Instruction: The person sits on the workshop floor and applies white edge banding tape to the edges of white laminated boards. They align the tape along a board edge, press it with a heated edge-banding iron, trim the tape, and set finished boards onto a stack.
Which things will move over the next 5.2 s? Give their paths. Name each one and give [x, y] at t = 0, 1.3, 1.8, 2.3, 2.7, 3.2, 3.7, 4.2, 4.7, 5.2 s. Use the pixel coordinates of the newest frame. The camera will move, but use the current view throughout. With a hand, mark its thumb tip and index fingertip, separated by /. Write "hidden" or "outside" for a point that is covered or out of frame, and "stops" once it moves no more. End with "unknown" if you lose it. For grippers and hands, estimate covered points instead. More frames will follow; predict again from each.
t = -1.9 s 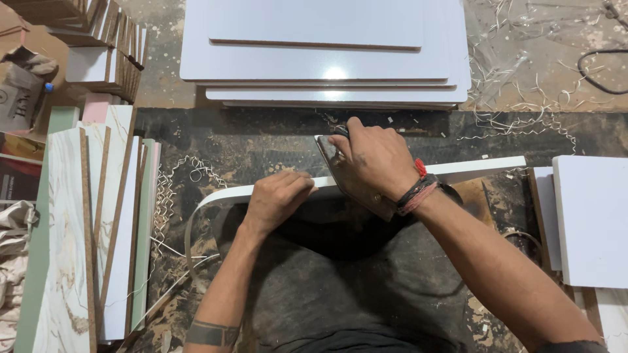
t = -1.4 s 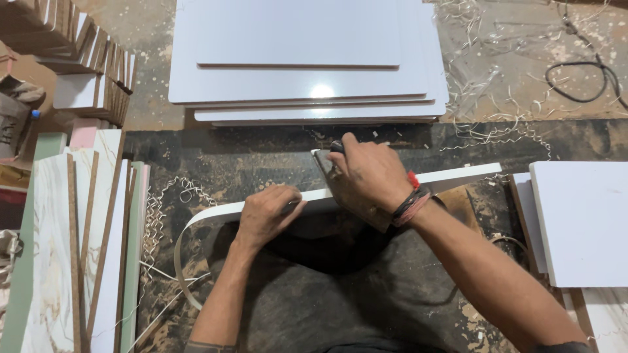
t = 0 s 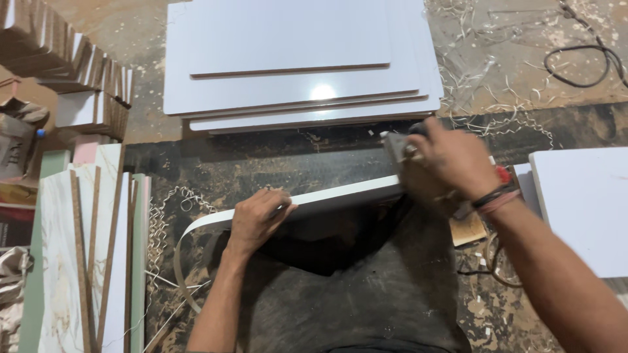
metal iron with black handle: [427, 175] [466, 210] stops
white laminated board: [348, 196] [380, 191] [372, 189] [369, 192] [359, 193] [386, 185] [379, 185] [376, 182] [373, 188] [367, 191]
white edge banding tape: [211, 220] [233, 217] [225, 215] [223, 218] [214, 219] [216, 217] [220, 218] [216, 217] [212, 222] [212, 221]
right hand: [412, 138]/[432, 132] [470, 174]/[472, 173] [448, 130]/[439, 140] [282, 189]/[284, 159] [424, 152]/[422, 128] [337, 195]/[328, 167] [477, 121]/[448, 126] [453, 116]/[436, 117] [285, 186]/[291, 176] [458, 126]/[446, 119]

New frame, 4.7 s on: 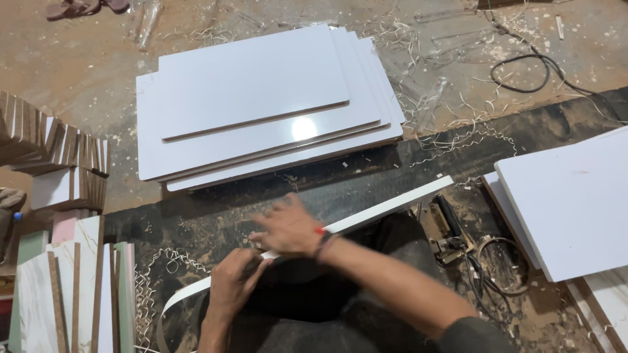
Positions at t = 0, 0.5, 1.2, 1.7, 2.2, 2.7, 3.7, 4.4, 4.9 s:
metal iron with black handle: [444, 227] [444, 227] [444, 227] [444, 227] [453, 219] [474, 234] [323, 256] [287, 275] [310, 258]
white laminated board: [348, 226] [343, 230] [366, 218] [378, 205] [384, 204] [393, 201] [395, 211] [384, 216] [397, 205]
white edge banding tape: [191, 289] [192, 289] [256, 256] [229, 285] [213, 324] [225, 306] [211, 331] [217, 343] [226, 337]
left hand: [267, 261]/[258, 257] [271, 261]/[261, 257] [251, 263]/[249, 256] [289, 251]/[285, 245] [273, 262]/[267, 250] [296, 260]/[289, 249] [283, 277]/[276, 267] [277, 282]/[272, 268] [281, 280]/[277, 269]
right hand: [263, 237]/[269, 225] [418, 153]/[407, 147] [327, 226]/[315, 220] [412, 196]/[425, 177] [448, 193]/[448, 201] [469, 208]/[474, 204] [299, 214]/[322, 205] [263, 234]/[288, 225] [296, 223]/[312, 208]

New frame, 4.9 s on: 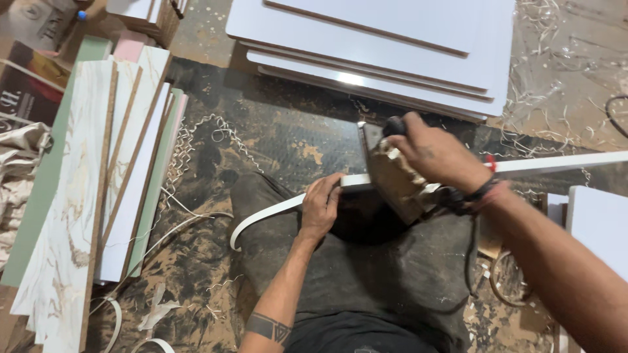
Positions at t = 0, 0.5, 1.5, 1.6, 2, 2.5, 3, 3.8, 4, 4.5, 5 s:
metal iron with black handle: [400, 175] [457, 167] [474, 169] [454, 168] [360, 185] [328, 185] [318, 179] [492, 177] [576, 212] [518, 225] [509, 217]
white laminated board: [500, 169] [482, 170] [441, 178] [425, 179] [483, 175] [464, 176] [461, 175] [441, 178] [458, 175] [449, 178] [446, 178]
left hand: [339, 187]/[340, 175] [341, 185]/[342, 174] [344, 186]/[345, 174] [343, 186]/[345, 174] [343, 188]/[345, 177] [341, 188]/[342, 179] [340, 188]/[340, 178] [337, 189]/[339, 179] [323, 185]/[332, 176] [321, 188]/[322, 178] [325, 186]/[330, 181]
right hand: [395, 138]/[412, 133] [459, 129]/[474, 127] [472, 133]/[493, 134] [455, 137]/[472, 135] [355, 162]/[373, 146] [316, 172]/[331, 156] [309, 170]/[324, 154] [488, 154]/[507, 146] [570, 195]/[590, 194] [520, 204]/[521, 211] [594, 140]/[585, 141]

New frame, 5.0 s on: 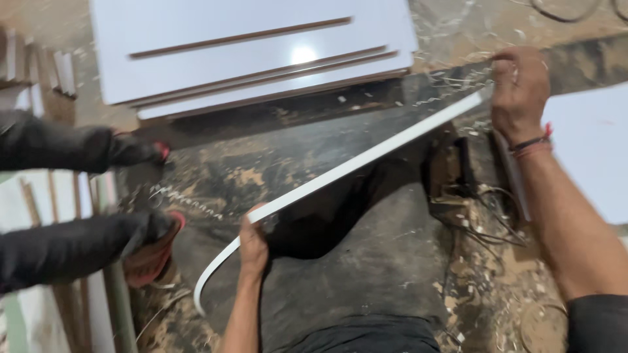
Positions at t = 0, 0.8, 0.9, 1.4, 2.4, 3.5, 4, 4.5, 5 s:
white laminated board: [373, 157] [382, 146] [375, 150] [390, 152] [399, 137] [396, 140] [295, 139] [308, 139] [298, 136]
white edge banding tape: [216, 263] [214, 267] [203, 274] [209, 267] [210, 266] [205, 275] [188, 129] [207, 91] [202, 94]
left hand: [256, 218]/[264, 207] [269, 215]/[263, 195] [263, 222]/[253, 198] [294, 170]/[283, 158] [239, 171]/[240, 151] [255, 201]/[238, 180] [180, 163]/[157, 136] [149, 127]/[134, 94] [122, 118]/[106, 101]
right hand: [487, 68]/[482, 70] [219, 223]/[222, 197] [257, 185]/[263, 171] [391, 89]/[403, 106] [254, 178]/[258, 171] [316, 182]/[313, 163] [376, 109]/[387, 77] [449, 78]/[485, 16] [473, 17]/[475, 15]

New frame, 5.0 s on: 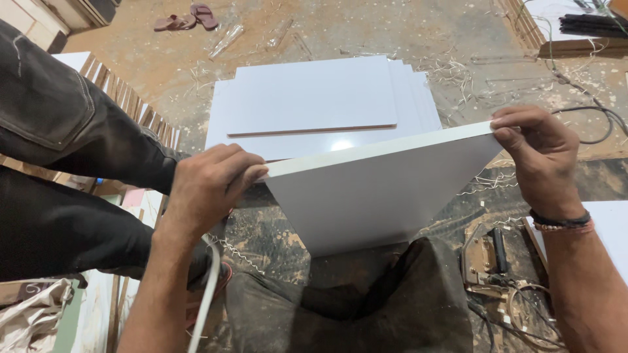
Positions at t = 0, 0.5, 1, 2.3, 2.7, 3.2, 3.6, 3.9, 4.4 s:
metal iron with black handle: [488, 258] [488, 258] [491, 256] [573, 141] [559, 156] [563, 148] [497, 161] [551, 151] [577, 151]
white laminated board: [373, 196] [397, 201] [415, 189] [417, 203] [413, 209] [401, 218] [379, 217] [390, 211] [399, 199]
white edge banding tape: [314, 162] [289, 164] [297, 162] [286, 185] [286, 184] [282, 184] [251, 185] stops
left hand: [268, 170]/[260, 159] [426, 151]/[422, 143] [423, 147]/[417, 135] [433, 165]/[422, 151] [436, 168]/[423, 156] [438, 170]/[427, 153] [379, 176]/[361, 164] stops
right hand: [498, 133]/[500, 132] [497, 137]/[494, 129] [481, 225]/[496, 224] [600, 67]/[596, 103] [618, 85]/[597, 123] [508, 80]/[555, 92] [429, 86]/[485, 101] [499, 64]/[534, 90] [592, 58]/[596, 105]

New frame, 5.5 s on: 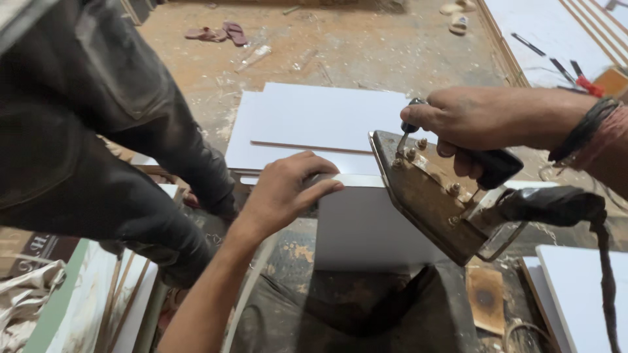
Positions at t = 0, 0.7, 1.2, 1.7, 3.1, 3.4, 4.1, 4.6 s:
metal iron with black handle: [437, 194] [429, 199] [437, 209] [425, 206] [420, 203] [465, 187] [445, 196] [583, 159]
white laminated board: [368, 226] [379, 245] [386, 259] [384, 257] [387, 254] [405, 238] [399, 248] [440, 221]
white edge banding tape: [260, 260] [341, 212] [375, 228] [253, 335] [264, 287] [264, 287] hidden hidden
left hand: [339, 184]/[334, 174] [368, 216]/[359, 201] [365, 217]/[359, 213] [372, 213]/[372, 228] [384, 234]/[364, 214] [384, 225]/[359, 230] [380, 226]/[366, 221] [374, 231]/[368, 218]
right hand: [407, 106]/[438, 149] [394, 114]/[432, 153] [400, 127]/[431, 147] [389, 127]/[421, 144] [378, 126]/[412, 125] [438, 110]/[465, 117] [398, 133]/[419, 137] [552, 87]/[563, 90]

